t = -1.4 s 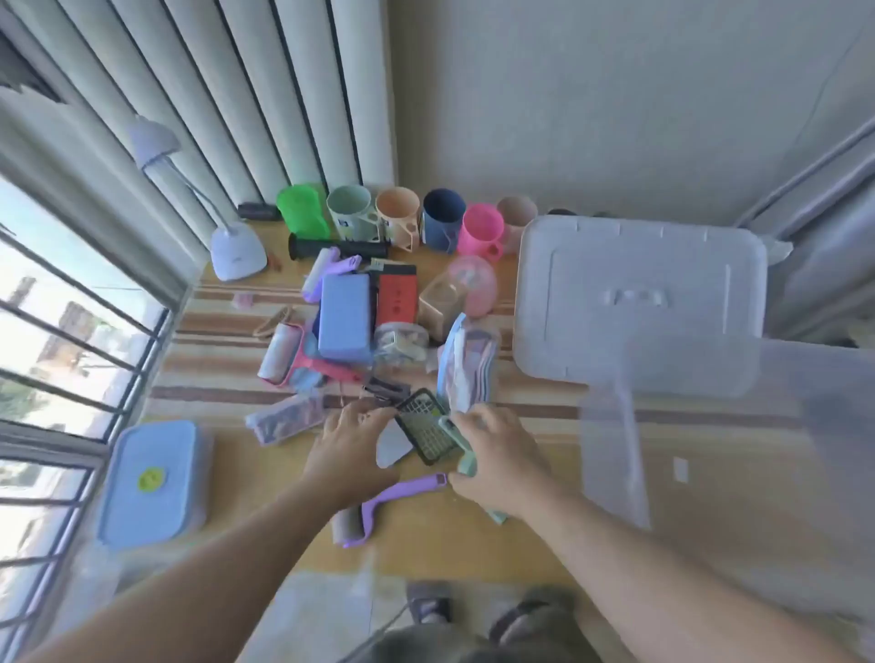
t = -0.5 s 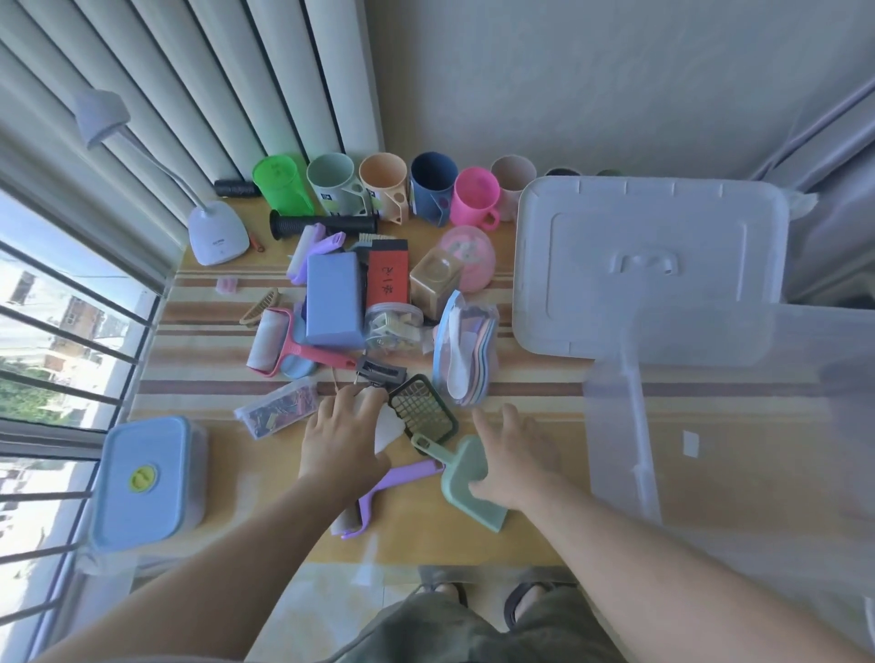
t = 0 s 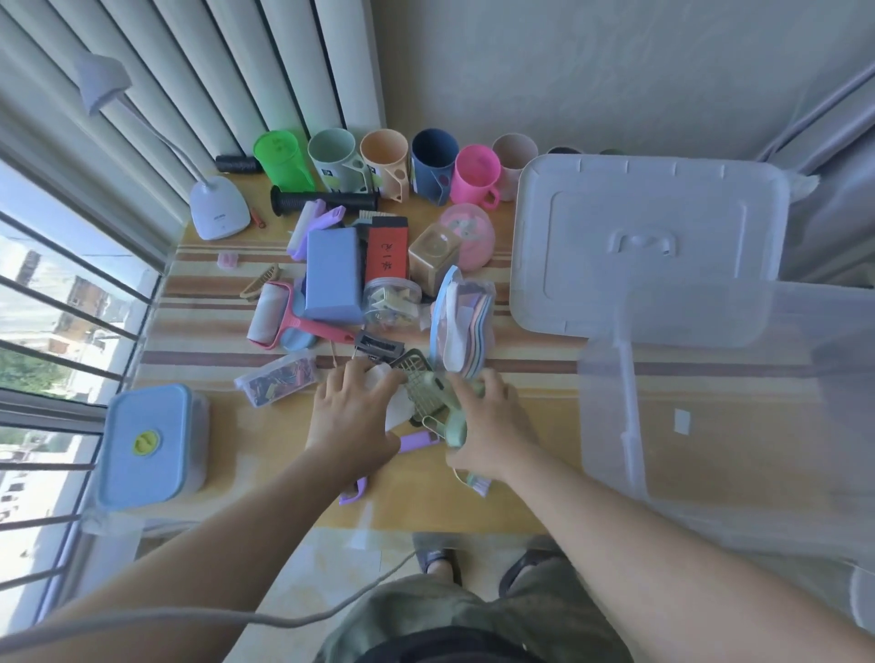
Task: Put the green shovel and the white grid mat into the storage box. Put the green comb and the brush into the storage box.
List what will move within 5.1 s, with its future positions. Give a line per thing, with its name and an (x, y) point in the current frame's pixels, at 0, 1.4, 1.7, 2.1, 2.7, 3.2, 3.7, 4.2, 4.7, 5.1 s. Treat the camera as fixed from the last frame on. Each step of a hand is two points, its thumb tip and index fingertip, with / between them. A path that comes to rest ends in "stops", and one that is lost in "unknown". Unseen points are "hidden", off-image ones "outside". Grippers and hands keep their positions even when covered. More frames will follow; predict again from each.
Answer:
light green dustpan: (451, 414) (656, 459) (642, 461) stops
white lattice holder: (395, 403) (708, 394) (744, 389) (707, 378) (629, 375) (619, 375) stops
dark green grid basket: (414, 369) (414, 369) (414, 369) (414, 369) (414, 369) (414, 369) (414, 369) (425, 409) (525, 314) (729, 322)
small green hand brush: (468, 473) (468, 473) (468, 473) (468, 473) (468, 473) (468, 473) (468, 473) (457, 438) (662, 321) (652, 442)
left hand: (383, 439)/(395, 378) (694, 420)/(722, 387) (756, 454)/(724, 383) (716, 439)/(715, 391) (666, 481)/(674, 458) (636, 379)/(648, 369) (378, 418)/(401, 361) (392, 396)/(432, 373) (530, 291)/(526, 278) (752, 301)/(753, 278)
right hand: (451, 458)/(450, 380) (730, 455)/(698, 437) (763, 433)/(725, 348) (720, 411)/(708, 354) (643, 405)/(641, 348) (634, 312)/(624, 276) (454, 439)/(461, 413) (449, 418)/(462, 423) (667, 279)/(674, 258) (679, 432)/(690, 433)

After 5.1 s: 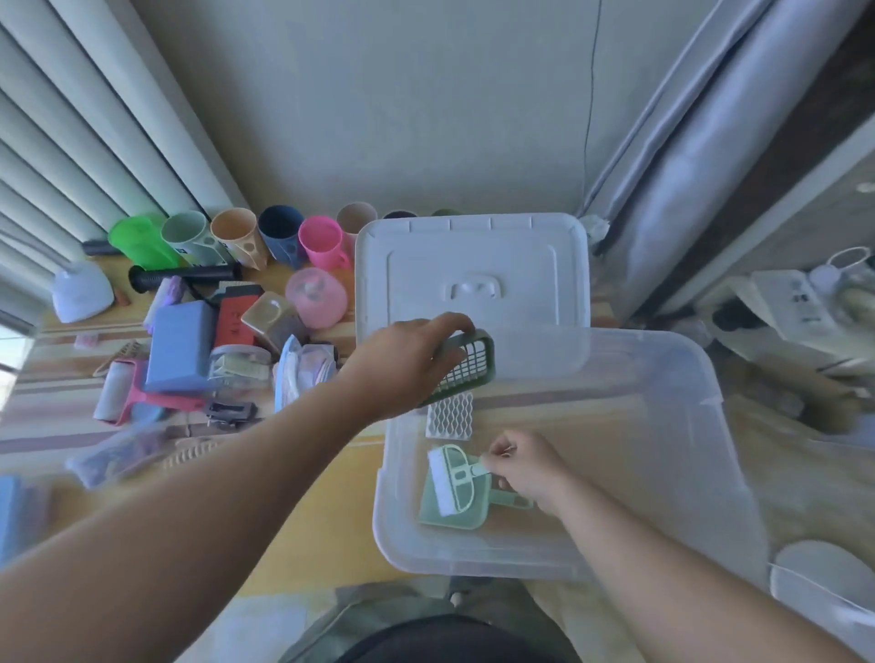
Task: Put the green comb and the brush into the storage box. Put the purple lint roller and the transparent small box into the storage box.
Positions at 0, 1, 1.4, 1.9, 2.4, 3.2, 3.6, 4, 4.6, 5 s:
dark green grid basket: (458, 366) (531, 443) (519, 430) (490, 417) stops
small green hand brush: (457, 477) (465, 493) stops
purple lint roller: (202, 525) (202, 525) (202, 525) (202, 525) (202, 525) (202, 525) (192, 519) (174, 456) (220, 471) (204, 466)
small clear box of colored clips: (118, 454) (118, 454) (118, 454) (118, 454) (118, 454) (118, 454) (128, 455) (97, 451) (120, 450) (114, 475)
left hand: (461, 348)/(468, 328) (532, 399)/(523, 422) (493, 428)/(502, 401) (467, 468)/(475, 441) (467, 405)/(479, 375) (126, 524)/(121, 469) (100, 495)/(101, 450) (97, 488)/(90, 471) (147, 461)/(108, 445) (125, 503)/(97, 480)
right hand: (484, 464)/(493, 464) (540, 446)/(535, 425) (532, 461)/(525, 397) (519, 440)/(501, 389) (489, 403)/(487, 366) (233, 517)/(234, 499) (252, 497)/(240, 498) (237, 435)/(228, 437) (272, 467)/(271, 465) (256, 459)/(253, 457)

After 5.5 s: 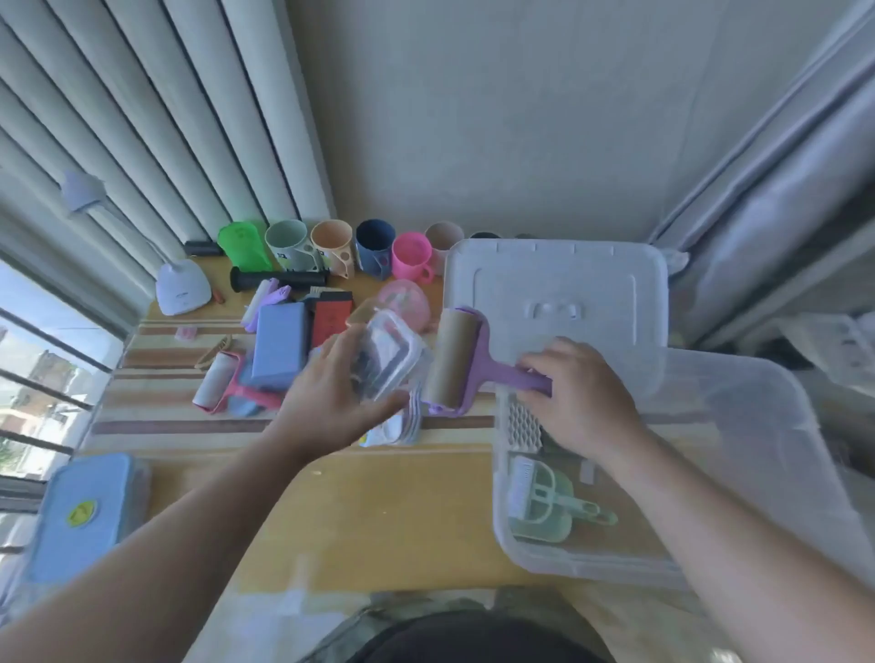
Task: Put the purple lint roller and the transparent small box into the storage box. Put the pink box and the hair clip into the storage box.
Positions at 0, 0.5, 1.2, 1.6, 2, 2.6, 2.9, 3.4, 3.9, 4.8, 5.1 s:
purple lint roller: (472, 365) (650, 478) (607, 505) stops
small clear box of colored clips: (387, 355) (621, 424) (606, 452) (635, 462) (655, 442) (636, 428) stops
zip bag of plastic spoons: (394, 424) (394, 424) (394, 424) (394, 424) (394, 424) (394, 424) (394, 424) (391, 403) (390, 427) (630, 419) (635, 477)
beige claw hair clip: (289, 448) (289, 448) (289, 448) (289, 448) (289, 448) (289, 448) (289, 448) (289, 448) (300, 447) (538, 366) (622, 452)
left hand: (403, 393)/(369, 331) (620, 462)/(613, 388) (607, 485)/(595, 419) (637, 482)/(627, 424) (602, 471)/(601, 430) (603, 440)/(594, 380) (515, 373)/(502, 311) (305, 448)/(303, 399) (277, 464)/(300, 427) (548, 382)/(554, 344) (635, 462)/(643, 435)
right hand: (527, 393)/(522, 383) (724, 490)/(707, 485) (659, 511)/(650, 501) (647, 492)/(629, 415) (684, 471)/(663, 418) (625, 435)/(624, 390) (539, 371)/(540, 325) (420, 391)/(368, 363) (419, 408)/(406, 399) (681, 432)/(672, 411) (691, 488)/(689, 478)

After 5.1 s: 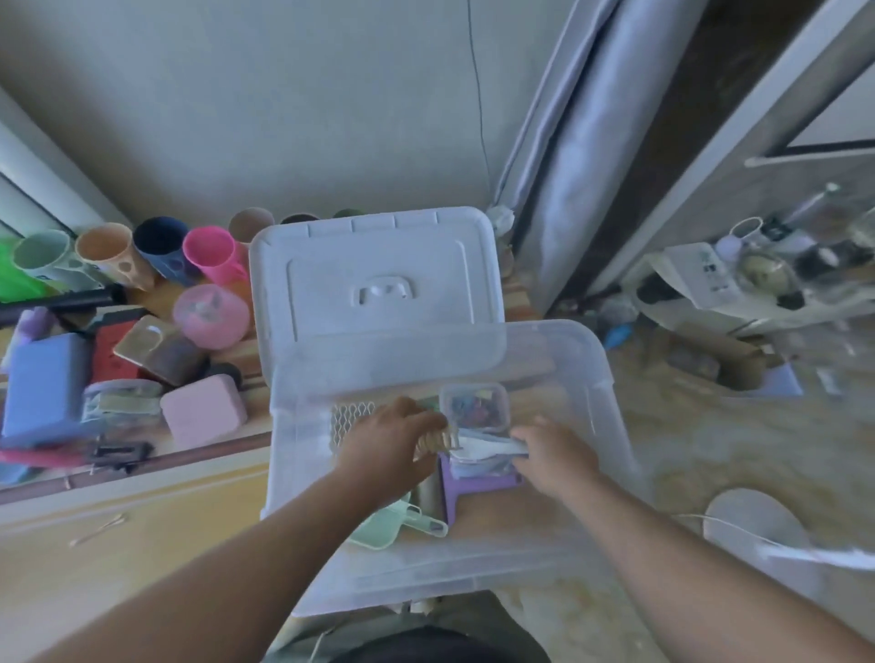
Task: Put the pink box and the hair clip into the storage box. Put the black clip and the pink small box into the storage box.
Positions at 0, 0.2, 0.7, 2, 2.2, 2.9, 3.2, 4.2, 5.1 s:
zip bag of plastic spoons: (481, 452) (476, 453) (514, 436) stops
beige claw hair clip: (435, 443) (437, 457) (462, 467) (523, 390) stops
black clip: (119, 454) (119, 454) (119, 454) (119, 454) (119, 454) (129, 455) (156, 458) (341, 382) (383, 436)
pink square box: (204, 410) (204, 410) (204, 410) (204, 410) (204, 410) (208, 418) (193, 454) (404, 434) (357, 423)
left hand: (431, 457)/(444, 424) (437, 465)/(450, 435) (470, 490)/(469, 458) (384, 420)/(391, 370) (257, 396)/(254, 351) (78, 482)/(101, 433) (100, 474)/(128, 439) (324, 412)/(329, 364) (385, 446)/(386, 416)
right hand: (515, 461)/(515, 450) (510, 460)/(507, 438) (461, 469)/(465, 450) (432, 418)/(430, 377) (318, 391)/(311, 350) (206, 449)/(154, 396) (188, 482)/(146, 418) (403, 481)/(397, 391) (416, 461)/(393, 413)

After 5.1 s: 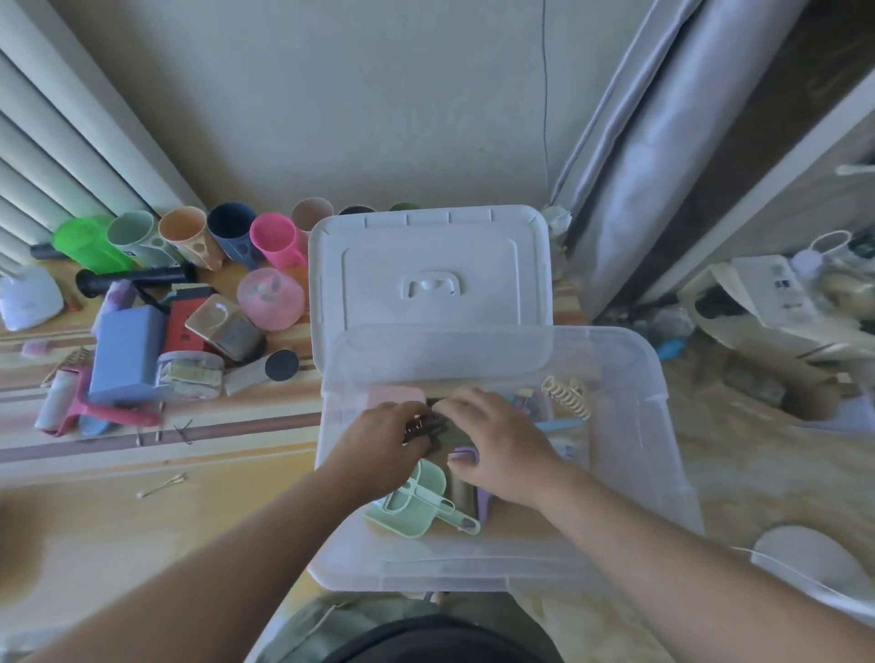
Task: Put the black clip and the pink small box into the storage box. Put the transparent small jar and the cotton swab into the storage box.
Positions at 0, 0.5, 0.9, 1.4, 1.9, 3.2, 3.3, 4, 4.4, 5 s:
black clip: (424, 428) (399, 504) (393, 517) stops
round clear jar: (189, 375) (189, 375) (189, 375) (189, 375) (180, 373) (243, 444) (250, 446) (250, 469) (244, 478) (226, 487)
bunch of cotton swabs: (161, 487) (161, 487) (161, 487) (161, 487) (161, 487) (161, 487) (166, 482) (167, 506) (173, 502) (174, 509)
left hand: (427, 438)/(429, 409) (396, 456)/(417, 417) (373, 487)/(388, 455) (252, 431)/(252, 388) (96, 445)/(95, 403) (136, 439)/(143, 442) (150, 457)/(155, 460) (163, 525)/(165, 484) (146, 508)/(156, 505) (147, 529)/(157, 522)
right hand: (455, 456)/(436, 407) (407, 511)/(421, 497) (412, 498)/(408, 456) (301, 426)/(302, 387) (176, 399)/(162, 361) (218, 469)/(213, 402) (224, 471)/(221, 405) (229, 495)/(222, 434) (220, 505)/(215, 436) (218, 518)/(202, 450)

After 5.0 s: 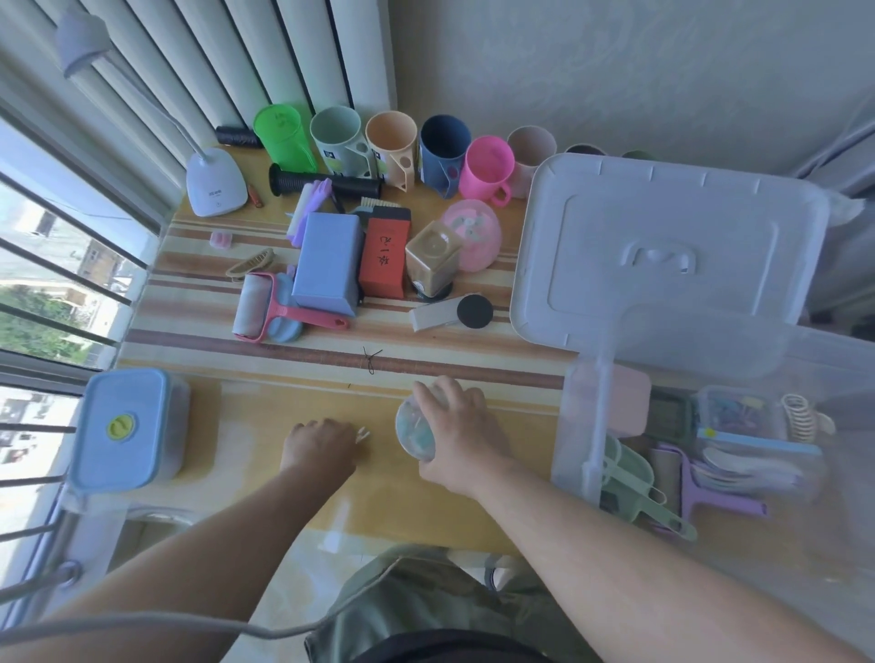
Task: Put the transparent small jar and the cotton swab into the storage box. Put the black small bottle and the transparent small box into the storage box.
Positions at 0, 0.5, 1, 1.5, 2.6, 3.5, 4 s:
round clear jar: (417, 428) (536, 403) (855, 527) (815, 546) hidden hidden (803, 530)
bunch of cotton swabs: (361, 436) (431, 383) (789, 482) hidden (768, 545) hidden hidden
small black-capped bottle: (474, 310) (474, 310) (474, 310) (474, 310) (474, 310) (467, 313) (461, 336)
slim translucent box: (433, 316) (433, 316) (433, 316) (433, 316) (433, 316) (433, 316) (448, 339)
left hand: (336, 450)/(340, 444) (419, 394)/(406, 416) (775, 477)/(767, 472) (722, 513)/(722, 515) (725, 472)/(735, 434) (413, 342)/(423, 308) (449, 363)/(439, 329)
right hand: (426, 461)/(417, 389) (533, 449)/(524, 339) (836, 565)/(810, 463) (805, 586)/(783, 510) (760, 487)/(756, 442) (471, 321)/(464, 298) (461, 351)/(463, 323)

